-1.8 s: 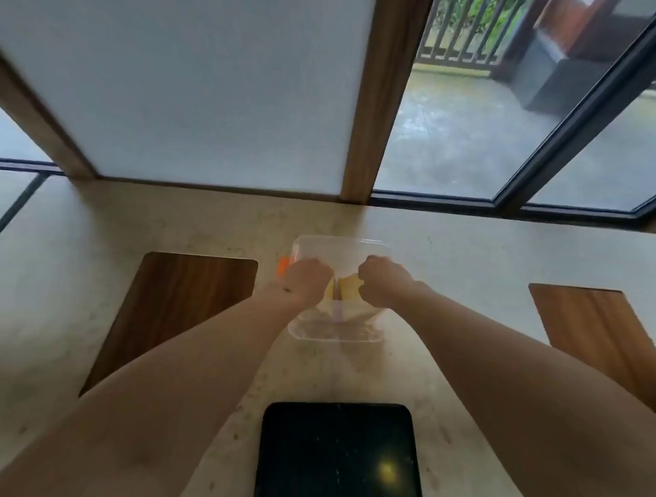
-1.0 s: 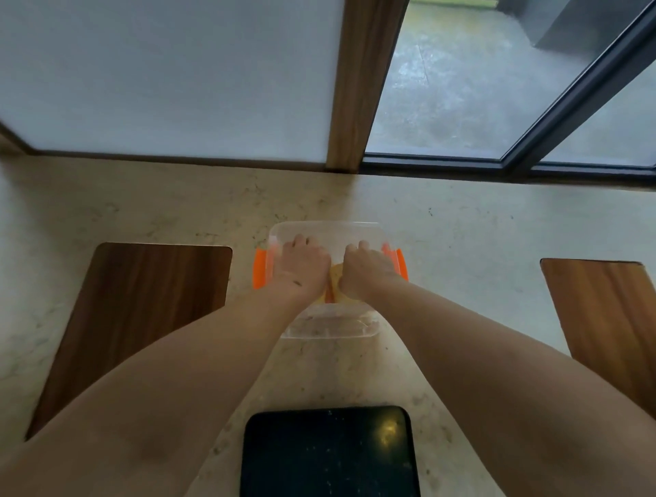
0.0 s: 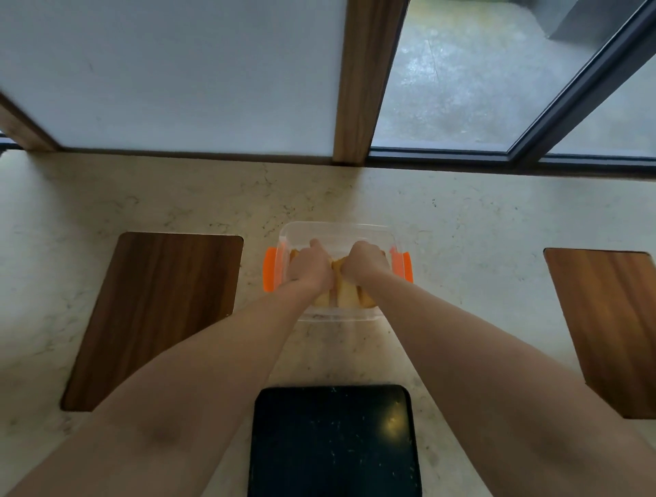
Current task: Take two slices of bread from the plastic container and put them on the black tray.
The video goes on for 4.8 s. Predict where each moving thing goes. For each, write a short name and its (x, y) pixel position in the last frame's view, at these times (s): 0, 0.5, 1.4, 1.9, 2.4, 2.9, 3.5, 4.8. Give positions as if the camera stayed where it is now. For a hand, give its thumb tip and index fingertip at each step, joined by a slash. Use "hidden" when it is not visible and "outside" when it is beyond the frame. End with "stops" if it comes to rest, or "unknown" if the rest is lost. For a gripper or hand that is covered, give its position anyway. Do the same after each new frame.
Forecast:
slice of bread: (346, 285) (370, 270) outside outside (299, 494) (306, 449) (285, 420) (285, 419)
slice of bread: (323, 292) (338, 268) outside outside outside (223, 479) (216, 467) (296, 483)
left hand: (316, 263)/(314, 243) (340, 248)/(328, 233) (299, 491)/(295, 463) outside/(253, 466) (255, 480)/(264, 453) (218, 475)/(213, 451) (211, 464)/(205, 439) (266, 478)/(261, 468)
right hand: (357, 266)/(353, 269) (372, 256)/(377, 247) (332, 476)/(332, 459) outside outside (325, 443)/(324, 440) (301, 415)/(319, 398) (323, 468)/(327, 452)

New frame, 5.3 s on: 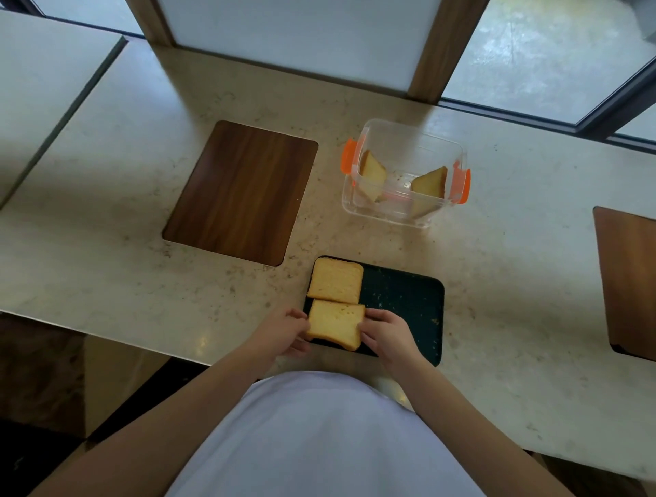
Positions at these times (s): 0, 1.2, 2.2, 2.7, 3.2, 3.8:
left hand: (307, 322)/(308, 320) (312, 340)/(305, 327) (311, 332)/(295, 326) (321, 312)/(327, 296) (328, 323)/(334, 297) (335, 321)/(343, 289)
right hand: (358, 327)/(363, 312) (349, 347)/(354, 330) (352, 342)/(357, 337) (361, 311)/(361, 294) (356, 310)/(359, 292) (351, 322)/(343, 286)

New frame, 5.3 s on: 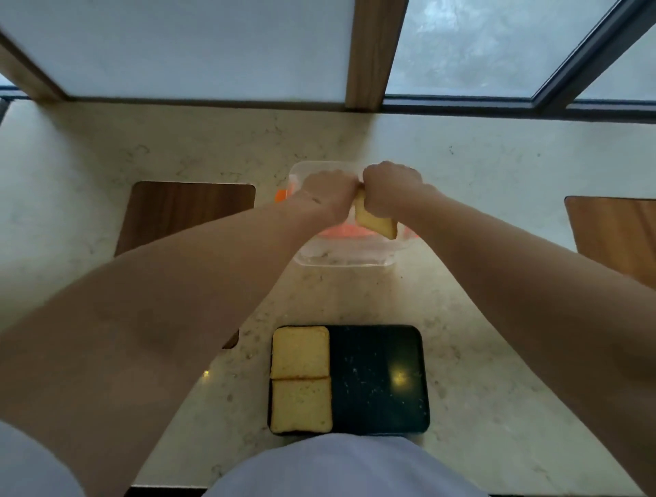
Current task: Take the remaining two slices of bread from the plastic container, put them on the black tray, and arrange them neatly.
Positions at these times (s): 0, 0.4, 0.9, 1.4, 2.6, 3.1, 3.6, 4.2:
slice of bread: (375, 213) (410, 291) (396, 390) (392, 365) (389, 354) (396, 358) stops
slice of bread: hidden (323, 283) (332, 394) (327, 389) (334, 397) (353, 395) (385, 420) (407, 420)
left hand: (340, 194)/(352, 195) (314, 254)/(314, 253) (330, 394)/(300, 360) (317, 377)/(295, 355) (327, 377)/(310, 354) (338, 379)/(333, 365) (367, 403)/(358, 390) (376, 416)/(373, 387)
right hand: (378, 191)/(372, 192) (427, 281)/(425, 276) (407, 390)/(408, 382) (409, 373)/(416, 357) (399, 377)/(397, 343) (394, 368)/(396, 354) (413, 405)/(412, 396) (435, 409)/(430, 399)

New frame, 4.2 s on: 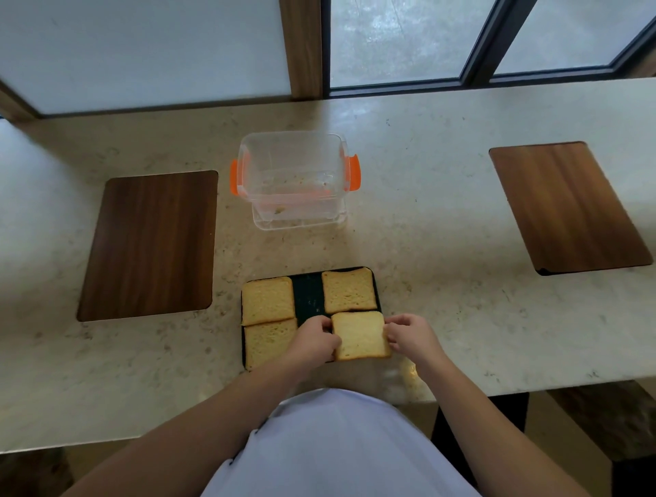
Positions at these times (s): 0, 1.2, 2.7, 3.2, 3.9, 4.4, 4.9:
slice of bread: (268, 300) (268, 300) (268, 300) (270, 300) (270, 301) (271, 300) (282, 297)
left hand: (336, 340)/(335, 320) (336, 321)/(323, 328) (264, 304)/(271, 299) (247, 316)/(246, 306) (251, 306)/(250, 300) (255, 302)/(253, 306) (267, 299)/(262, 300)
right hand: (388, 328)/(383, 322) (383, 327)/(382, 322) (322, 304)/(325, 300) (292, 304)/(298, 298) (291, 304)/(299, 300) (292, 306)/(296, 305) (302, 305)/(304, 315)

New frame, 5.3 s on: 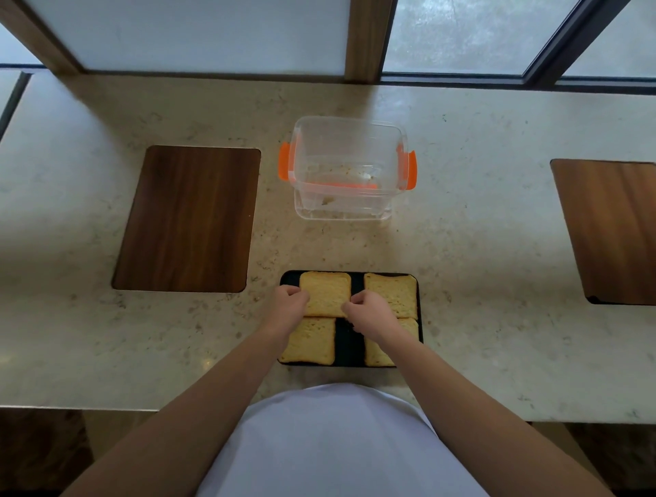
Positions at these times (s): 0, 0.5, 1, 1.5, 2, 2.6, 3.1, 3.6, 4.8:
slice of bread: (310, 341) (310, 341) (310, 341) (310, 341) (307, 341) (317, 343) (316, 343) (337, 342) (337, 342)
left hand: (305, 292)/(302, 287) (285, 319)/(281, 304) (309, 296)/(303, 298) (300, 299)/(301, 301) (290, 336)/(287, 337) (302, 336)/(301, 334) (303, 331)/(294, 337) (306, 311)/(304, 315) (376, 292)/(366, 289)
right hand: (346, 306)/(350, 308) (343, 310)/(355, 295) (336, 306)/(344, 302) (336, 310)/(345, 306) (326, 341)/(330, 342) (335, 345)/(341, 349) (332, 344)/(339, 349) (371, 319)/(373, 322) (401, 300)/(410, 291)

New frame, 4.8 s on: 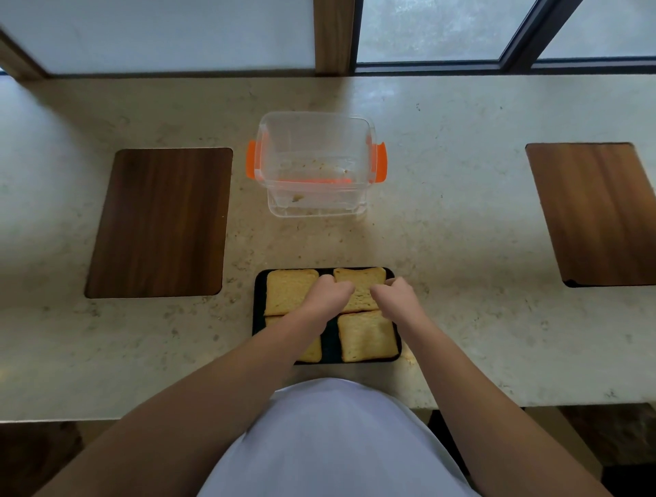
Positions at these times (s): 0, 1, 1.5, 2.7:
left hand: (350, 288)/(342, 285) (346, 289)/(337, 289) (339, 339)/(335, 335) (346, 304)/(332, 300)
right hand: (375, 294)/(386, 284) (372, 289)/(378, 279) (392, 326)/(392, 319) (375, 304)/(381, 291)

